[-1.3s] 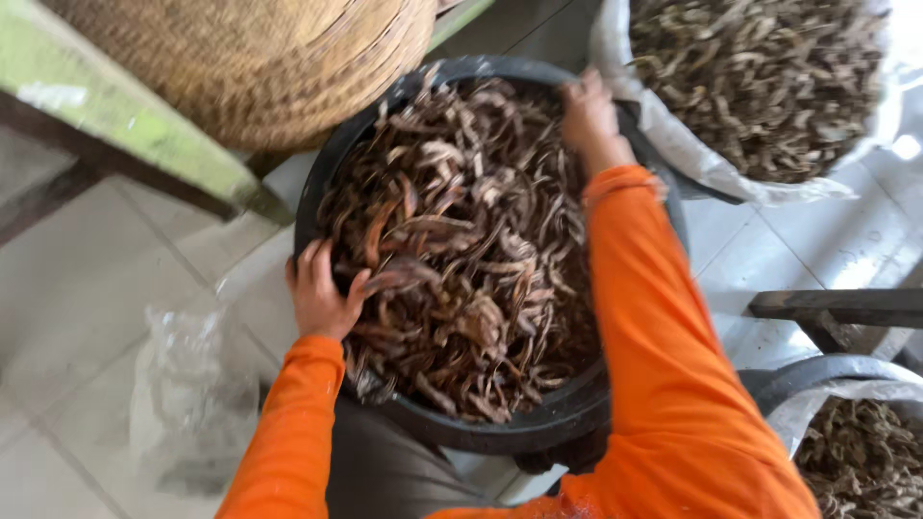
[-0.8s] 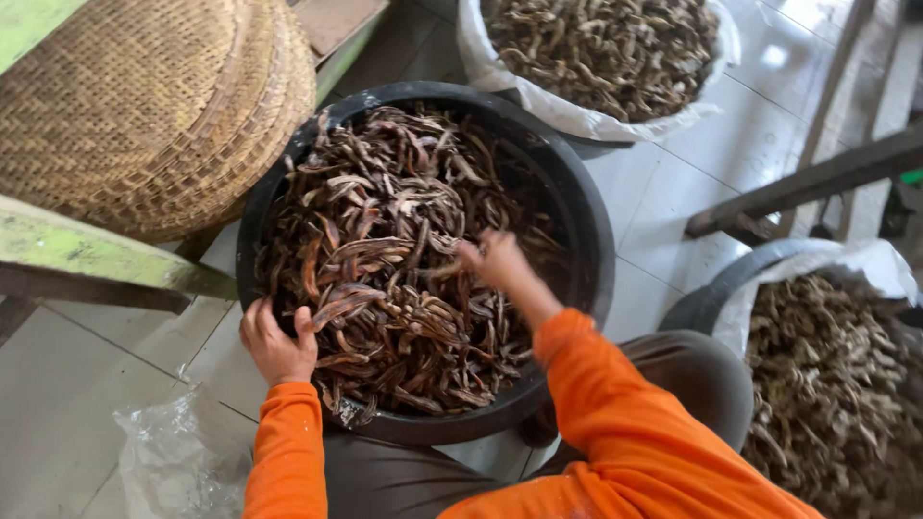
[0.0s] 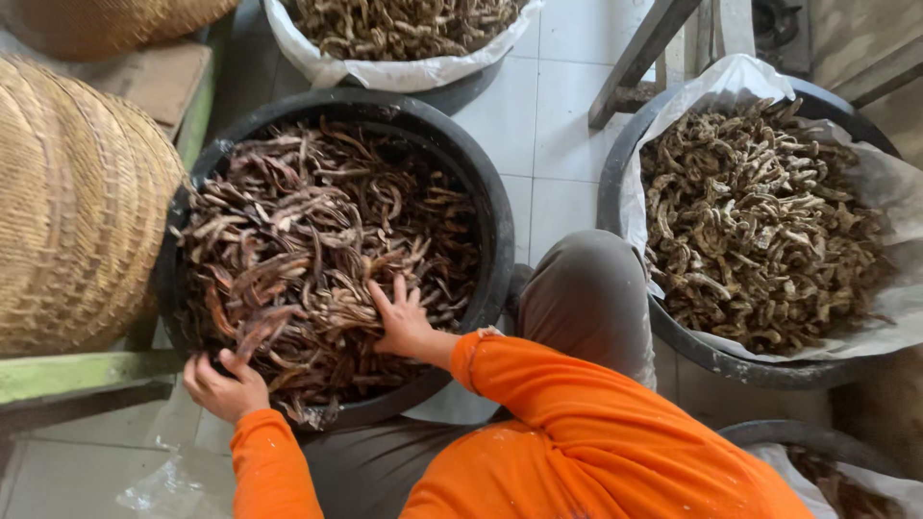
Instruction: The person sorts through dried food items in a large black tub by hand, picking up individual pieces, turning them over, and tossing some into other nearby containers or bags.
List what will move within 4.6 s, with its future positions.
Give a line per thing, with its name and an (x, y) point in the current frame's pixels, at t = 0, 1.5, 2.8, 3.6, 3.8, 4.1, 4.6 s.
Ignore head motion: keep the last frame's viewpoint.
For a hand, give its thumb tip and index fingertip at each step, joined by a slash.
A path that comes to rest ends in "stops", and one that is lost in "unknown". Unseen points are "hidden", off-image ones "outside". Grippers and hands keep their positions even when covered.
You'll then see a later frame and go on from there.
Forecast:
handful of dried brown strips: hidden hidden (327, 236) (317, 255) (325, 251) (316, 252) (289, 262)
left hand: (224, 349)/(208, 355) (439, 274)/(434, 261) (339, 247)/(331, 225) (317, 255)/(297, 239) (338, 257)/(308, 228) (336, 261)/(297, 237) (325, 264)/(284, 255)
right hand: (378, 349)/(373, 285) (346, 204)/(338, 188) (323, 215)/(325, 206) (318, 199)/(315, 197) (316, 206)/(308, 206) (314, 204)/(310, 198) (317, 255)/(320, 234)

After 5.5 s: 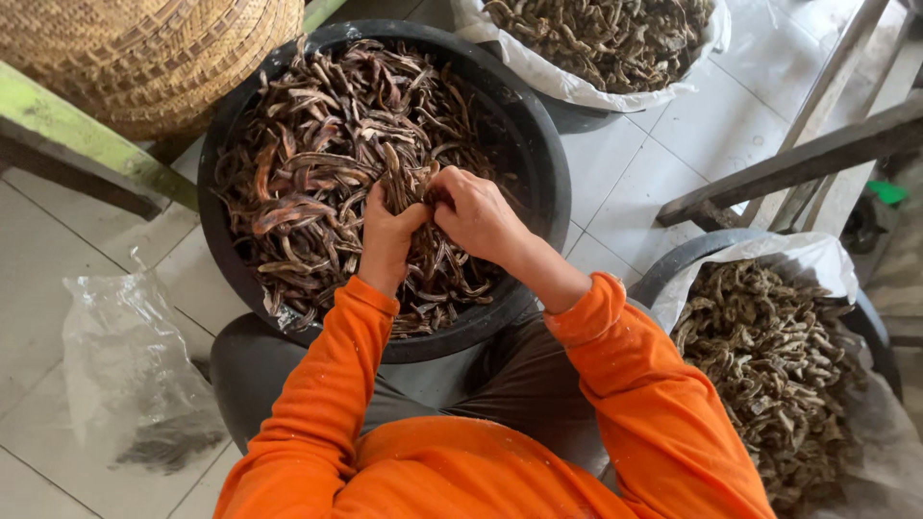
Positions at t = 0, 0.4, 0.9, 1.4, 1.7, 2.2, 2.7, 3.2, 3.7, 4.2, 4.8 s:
handful of dried brown strips: (405, 187) (400, 187) (398, 185) (400, 188) (389, 178) (357, 192) (416, 184) (415, 203) (402, 196) (405, 188) (409, 173)
left hand: (423, 206)/(409, 179) (421, 209)/(400, 181) (409, 200)/(392, 180) (433, 210)/(389, 165) (409, 201)/(385, 160) (360, 180)/(341, 151) (422, 197)/(423, 169) (420, 203)/(447, 170) (385, 184)/(410, 181) (400, 200)/(422, 183) (426, 193)/(425, 178)
right hand: (438, 206)/(436, 183) (436, 206)/(435, 184) (431, 218)/(424, 196) (444, 202)/(435, 195) (439, 201)/(430, 200) (528, 147)/(524, 150) (434, 172)/(434, 160) (443, 172)/(452, 159) (421, 204)/(419, 176) (480, 160)/(464, 139) (442, 183)/(452, 171)

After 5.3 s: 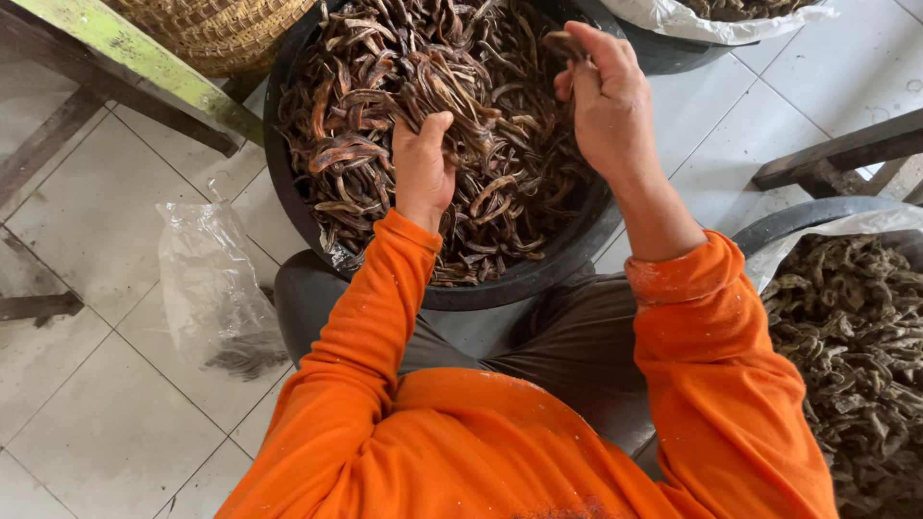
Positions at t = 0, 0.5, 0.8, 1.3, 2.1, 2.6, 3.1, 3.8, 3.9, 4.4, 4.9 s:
handful of dried brown strips: (436, 108) (469, 123) (462, 113) (468, 112) (460, 110) (465, 105) (457, 109) (490, 124) (484, 122) (479, 105) (447, 96)
left hand: (445, 115)/(435, 104) (486, 134)/(485, 93) (476, 127)/(468, 104) (491, 126)/(497, 119) (470, 118)/(467, 109) (457, 108)/(459, 91) (467, 119)/(469, 106) (462, 107)/(480, 92) (453, 99)/(466, 103) (496, 105)/(502, 97) (477, 99)/(470, 99)
right hand: (578, 54)/(569, 25) (542, 77)/(546, 66) (501, 130)/(508, 102) (510, 120)/(513, 107) (501, 133)/(497, 128) (506, 118)/(508, 95) (543, 89)/(542, 66) (542, 68)/(530, 75) (548, 62)/(536, 68) (538, 71)/(527, 59) (524, 112)/(530, 86)

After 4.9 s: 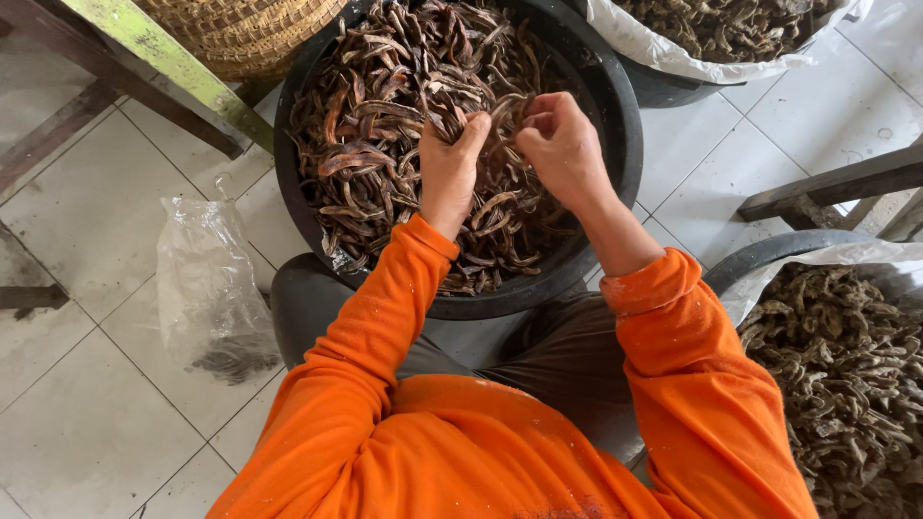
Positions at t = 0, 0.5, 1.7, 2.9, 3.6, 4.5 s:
handful of dried brown strips: (454, 115) (441, 118) (473, 131) (472, 139) (457, 128) (482, 128)
left hand: (483, 119)/(476, 119) (450, 105)/(450, 109) (503, 152)/(495, 132) (483, 135)/(495, 94) (471, 153)/(483, 64) (484, 133)/(473, 91)
right hand: (526, 133)/(532, 111) (565, 88)/(567, 62) (528, 122)/(521, 116) (514, 124)/(515, 110) (503, 151)/(490, 133) (555, 82)/(552, 73)

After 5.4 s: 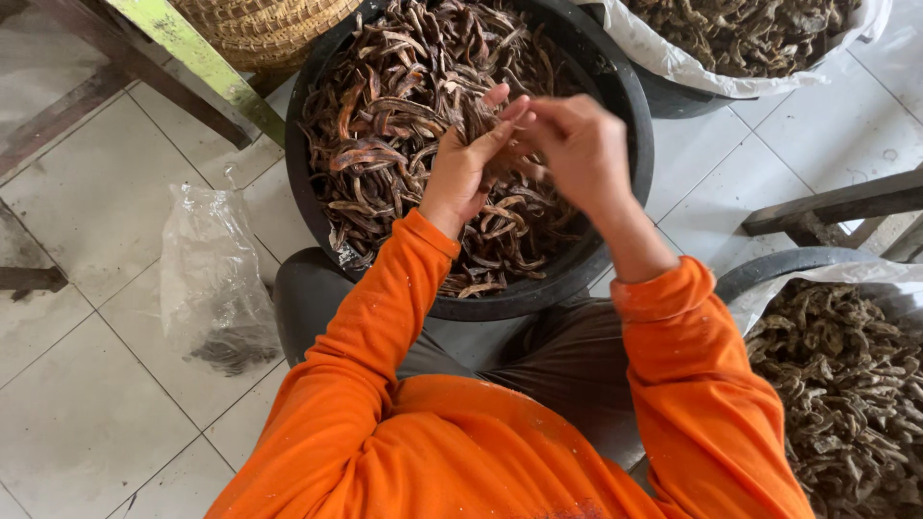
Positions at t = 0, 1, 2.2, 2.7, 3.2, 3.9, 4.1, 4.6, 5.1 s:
left hand: (501, 128)/(507, 91) (495, 123)/(513, 119) (512, 164)/(509, 131) (379, 176)/(343, 142) (447, 161)/(455, 128) (459, 159)/(437, 107) (458, 154)/(437, 101) (451, 72)/(454, 45) (543, 17)/(538, 28)
right hand: (528, 120)/(524, 102) (512, 147)/(509, 116) (599, 66)/(601, 51) (486, 169)/(495, 156) (510, 94)/(514, 27) (506, 82)/(511, 48) (512, 96)/(516, 54) (556, 212)/(555, 171) (573, 208)/(580, 163)

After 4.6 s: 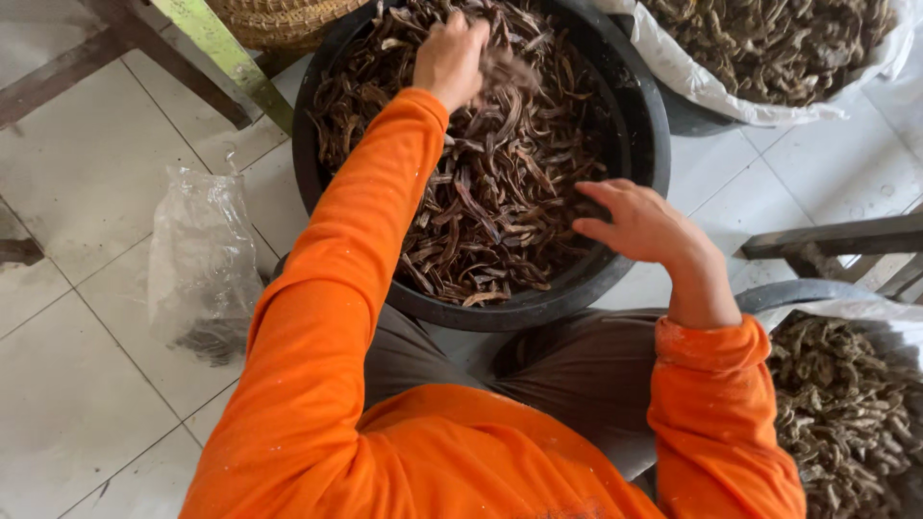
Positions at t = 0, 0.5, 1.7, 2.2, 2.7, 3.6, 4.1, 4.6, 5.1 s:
clear plastic bag: (205, 267) (205, 267) (108, 336) (181, 286) (305, 200) (506, 177) (547, 289) (249, 178) (66, 228)
left hand: (474, 65)/(480, 37) (579, 19)/(571, 30) (8, 342)/(11, 351) unknown
right hand: (574, 224)/(576, 181) (592, 221)/(602, 175) (566, 221)/(576, 178) (318, 235)/(308, 222) (499, 177)/(480, 156) (655, 55)/(673, 50) unknown

